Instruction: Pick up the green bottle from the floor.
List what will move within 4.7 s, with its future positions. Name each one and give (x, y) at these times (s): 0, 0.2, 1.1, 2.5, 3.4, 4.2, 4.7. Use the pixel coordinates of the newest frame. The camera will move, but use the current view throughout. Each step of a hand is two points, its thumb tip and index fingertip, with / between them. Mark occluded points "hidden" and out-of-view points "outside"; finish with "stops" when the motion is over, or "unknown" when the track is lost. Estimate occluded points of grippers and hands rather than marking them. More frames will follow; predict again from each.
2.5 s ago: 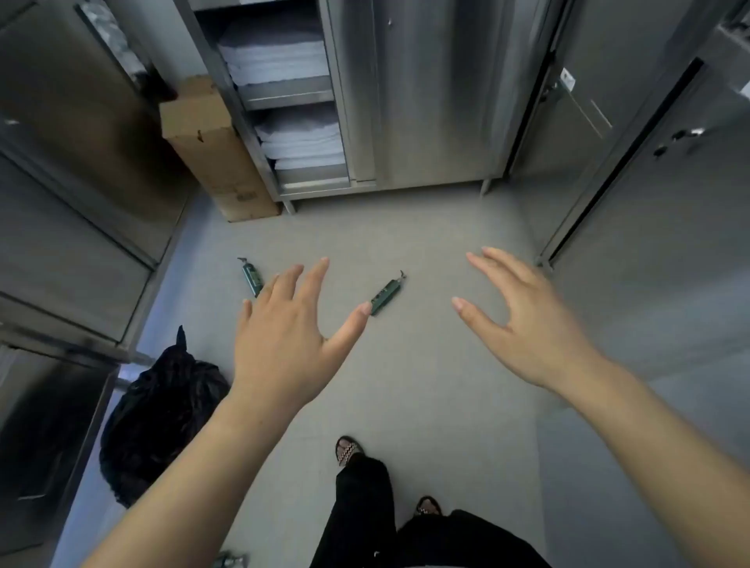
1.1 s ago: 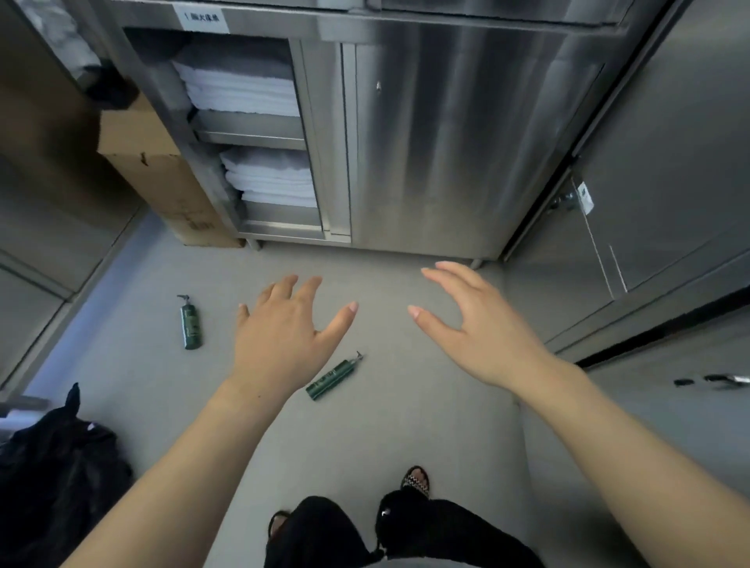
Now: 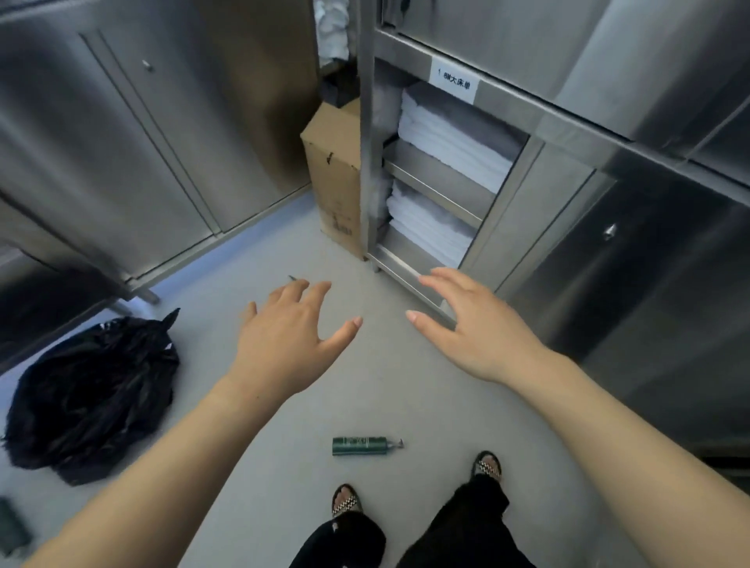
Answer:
green pump bottle: (362, 446) (362, 446) (362, 446) (361, 443) (337, 430) (229, 368) (204, 232)
left hand: (357, 315)/(327, 281) (361, 288)/(322, 263) (357, 393)/(340, 385) (367, 446)/(361, 432) (340, 429)/(325, 413) (246, 369)/(199, 330) (216, 228)/(177, 195)
right hand: (408, 311)/(416, 273) (395, 281)/(393, 251) (368, 368)/(363, 354) (365, 401)/(363, 389) (357, 400)/(352, 386) (304, 313)/(296, 283) (269, 199)/(267, 183)

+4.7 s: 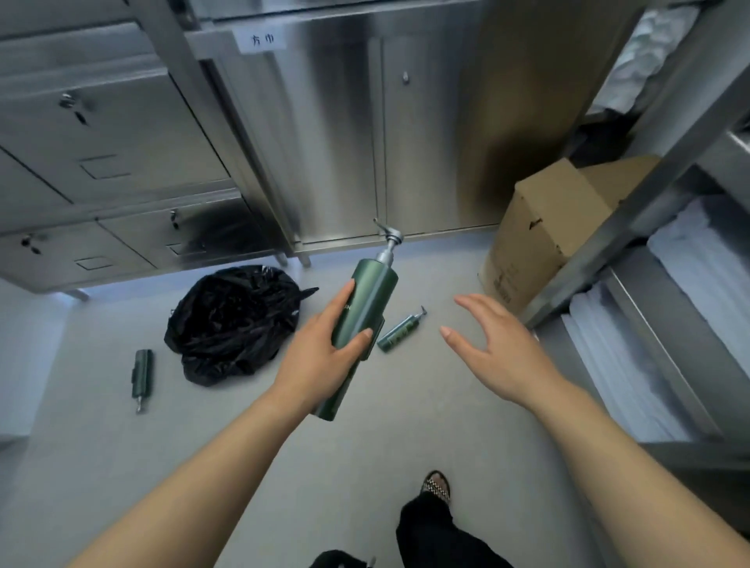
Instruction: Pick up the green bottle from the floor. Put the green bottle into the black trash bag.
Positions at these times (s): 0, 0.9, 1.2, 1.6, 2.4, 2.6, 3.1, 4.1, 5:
green pump bottle: (356, 328) (343, 194) (366, 222) (376, 279) (377, 306) (373, 306) (357, 252) (122, 256) outside
green pump bottle: (400, 333) (400, 333) (400, 333) (400, 333) (393, 337) (392, 330) (392, 281) (215, 238) (65, 276)
left hand: (370, 329)/(353, 275) (351, 202)/(354, 169) (370, 228)/(371, 202) (378, 282)/(380, 263) (379, 309)/(382, 294) (375, 308)/(379, 294) (360, 257)/(364, 236) (139, 256)/(105, 225) outside
right hand: (444, 328)/(453, 296) (392, 202)/(408, 198) (403, 233)/(416, 230) (400, 291)/(416, 291) (388, 325)/(410, 316) (388, 319)/(407, 308) (383, 266)/(410, 245) (184, 232)/(187, 171) (33, 274)/(37, 220)

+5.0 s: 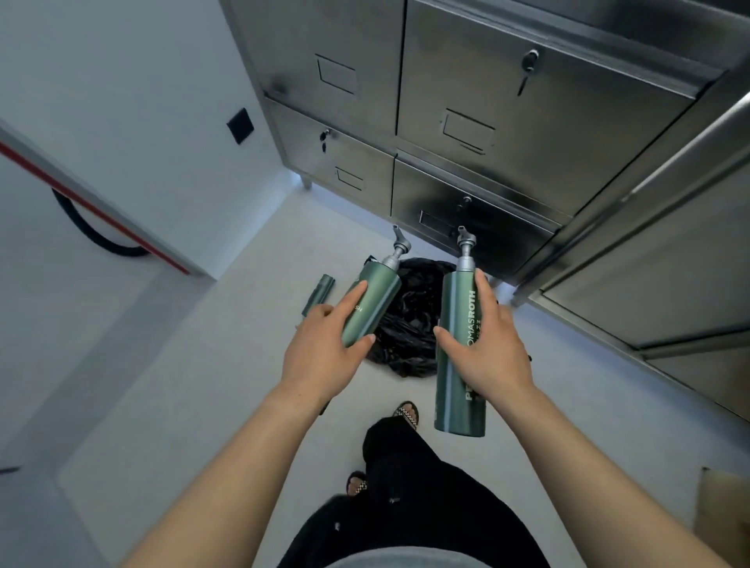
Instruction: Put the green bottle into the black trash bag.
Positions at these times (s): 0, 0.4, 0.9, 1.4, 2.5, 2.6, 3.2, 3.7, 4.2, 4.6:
green pump bottle: (361, 321) (369, 246) (399, 224) (401, 280) (395, 294) (396, 294) (399, 299) (395, 302) (402, 305) (408, 306)
green pump bottle: (461, 347) (459, 264) (449, 261) (438, 310) (423, 312) (425, 313) (428, 321) stops
left hand: (371, 328)/(361, 274) (377, 247)/(376, 197) (402, 219)/(418, 185) (406, 283)/(415, 259) (399, 300)/(404, 280) (399, 300)/(405, 281) (402, 307)/(410, 288) (396, 311)/(406, 294) (404, 314)/(414, 297) (409, 315)/(420, 298)
right hand: (436, 326)/(482, 266) (438, 258)/(485, 211) (445, 255)/(499, 237) (435, 303)/(468, 291) (423, 305)/(448, 295) (426, 306)/(451, 296) (444, 311)/(461, 302) (453, 307)/(465, 297) (465, 316)/(465, 316) (454, 304)/(464, 299)

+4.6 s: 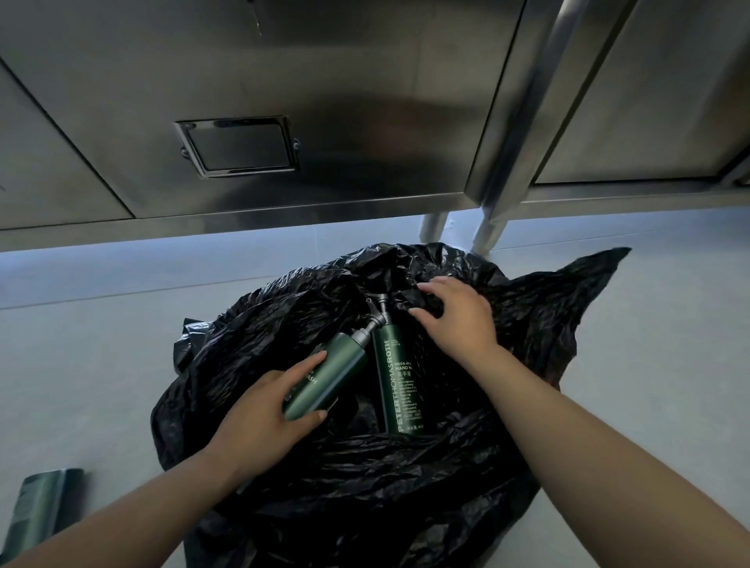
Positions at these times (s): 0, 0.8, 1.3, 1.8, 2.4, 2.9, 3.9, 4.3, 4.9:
green pump bottle: (312, 390) (311, 402) (339, 413) (354, 387) (339, 394) (315, 393) (336, 405) stops
green pump bottle: (398, 377) (398, 377) (398, 377) (398, 377) (398, 377) (398, 377) (421, 358) (411, 376) (404, 392)
black trash bag: (357, 422) (359, 422) (372, 433) (372, 428) (371, 429) (370, 431) (380, 419) (378, 421) (385, 419)
left hand: (326, 414)/(323, 346) (322, 432)/(325, 360) (347, 450)/(353, 374) (367, 417)/(370, 348) (348, 426)/(350, 359) (325, 422)/(322, 356) (431, 373)/(418, 313) (424, 397)/(434, 327) (406, 366)/(396, 308)
right hand: (410, 306)/(418, 283) (464, 251)/(458, 239) (487, 262)/(485, 251) (475, 270)/(477, 258) (475, 277)/(476, 263) (472, 279)/(471, 265) (494, 283)/(495, 273) (499, 262)/(500, 256) (475, 299)/(492, 257)

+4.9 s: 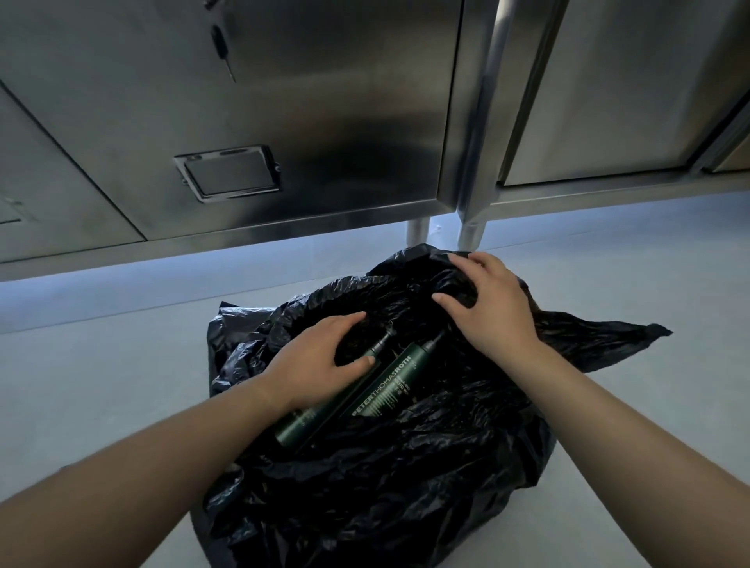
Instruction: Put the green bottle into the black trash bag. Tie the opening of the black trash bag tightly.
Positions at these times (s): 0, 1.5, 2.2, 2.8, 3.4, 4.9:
green pump bottle: hidden (54, 557) (62, 479) (272, 374) (378, 379) (402, 406)
left hand: (373, 354)/(367, 304) (62, 539)/(57, 483) (97, 464)/(74, 397) (309, 373)/(320, 295) (400, 393)/(427, 333) (291, 299)/(295, 292)
right hand: (435, 292)/(451, 254) (72, 507)/(98, 453) (115, 440)/(137, 384) (405, 305)/(419, 259) (466, 306)/(479, 275) (497, 268)/(490, 274)

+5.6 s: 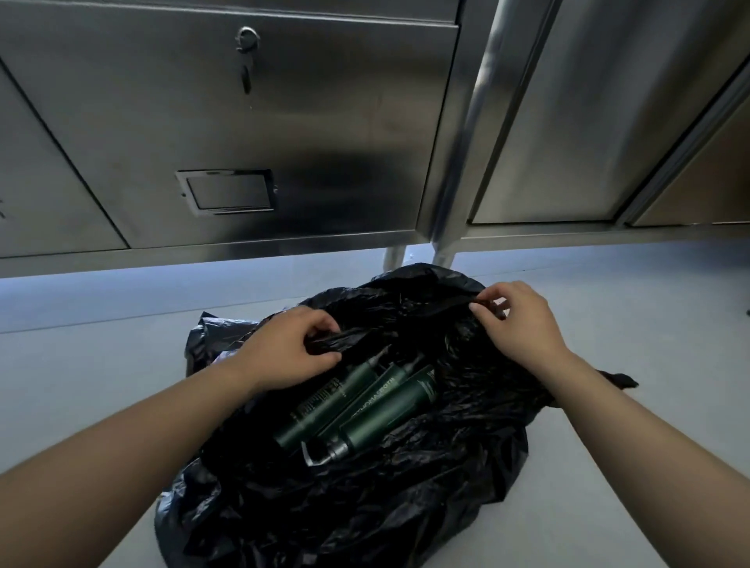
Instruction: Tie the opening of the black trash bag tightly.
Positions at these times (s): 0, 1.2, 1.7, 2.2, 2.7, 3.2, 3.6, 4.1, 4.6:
black trash bag: (357, 427) (349, 426) (343, 420) (360, 382) (378, 435) (380, 411) (423, 379) (405, 404) (403, 412)
left hand: (339, 357)/(340, 334) (327, 328)/(327, 316) (364, 325)/(366, 322) (405, 244)/(403, 248) (312, 376)/(308, 345) (397, 361)/(389, 318) (384, 213)/(407, 223) (404, 263)/(420, 280) (456, 316)/(458, 277)
right hand: (472, 305)/(477, 303) (476, 329)/(482, 294) (562, 419)/(550, 402) (561, 257)/(565, 233) (450, 351)/(454, 305) (492, 322)/(501, 343) (543, 173)/(535, 172) (478, 266)/(451, 280) (475, 273)/(430, 318)

